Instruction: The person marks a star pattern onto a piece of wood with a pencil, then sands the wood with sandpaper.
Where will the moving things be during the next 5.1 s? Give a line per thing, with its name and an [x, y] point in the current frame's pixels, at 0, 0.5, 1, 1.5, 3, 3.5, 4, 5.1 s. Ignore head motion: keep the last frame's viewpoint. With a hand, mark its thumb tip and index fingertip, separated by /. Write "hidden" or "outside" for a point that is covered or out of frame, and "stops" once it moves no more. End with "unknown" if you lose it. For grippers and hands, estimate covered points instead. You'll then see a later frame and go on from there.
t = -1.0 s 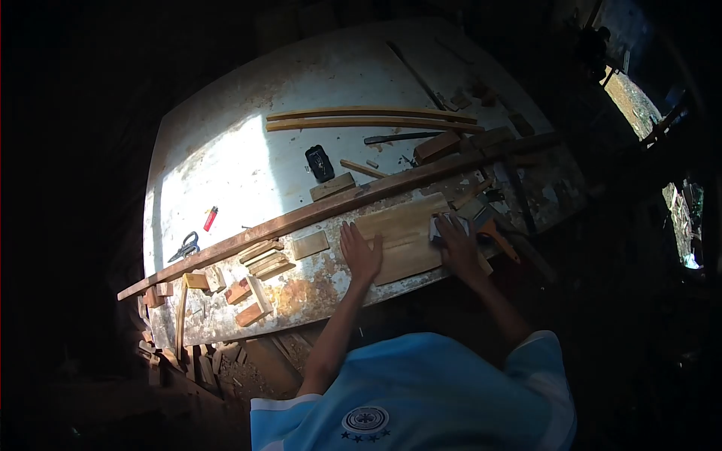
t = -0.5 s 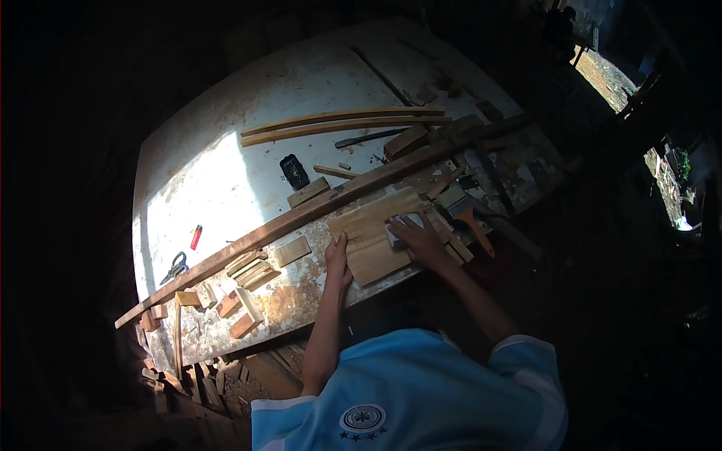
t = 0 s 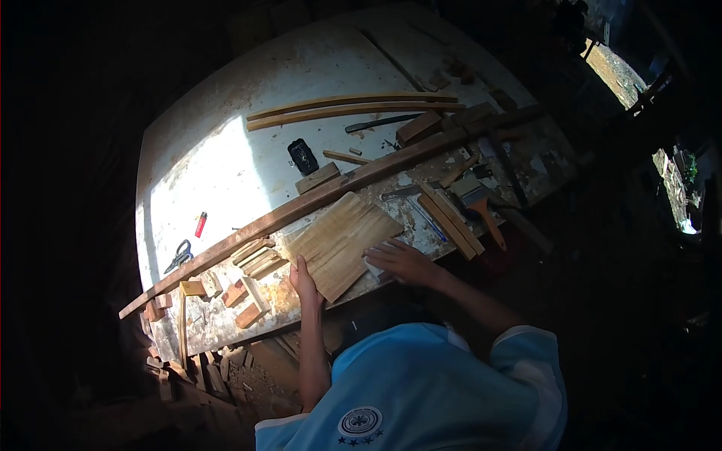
wide flat wooden board: [342, 245] [358, 237] [359, 235] [360, 234] [357, 241] [362, 236] stops
folded pale sandpaper: [382, 259] [416, 228] [377, 263] [367, 268] [379, 199] [344, 243] [340, 233] [325, 252]
left hand: [299, 255]/[304, 249] [320, 245]/[325, 247] [318, 242]/[323, 242] [317, 242]/[322, 238] [320, 246]/[325, 247] [320, 246]/[325, 247] [309, 252]/[322, 245] [313, 252]/[320, 242]
right hand: [386, 272]/[371, 254] [406, 250]/[397, 225] [384, 276]/[364, 261] [368, 281]/[354, 264] [373, 216]/[358, 203] [347, 250]/[335, 240] [343, 240]/[329, 233] [326, 272]/[313, 253]

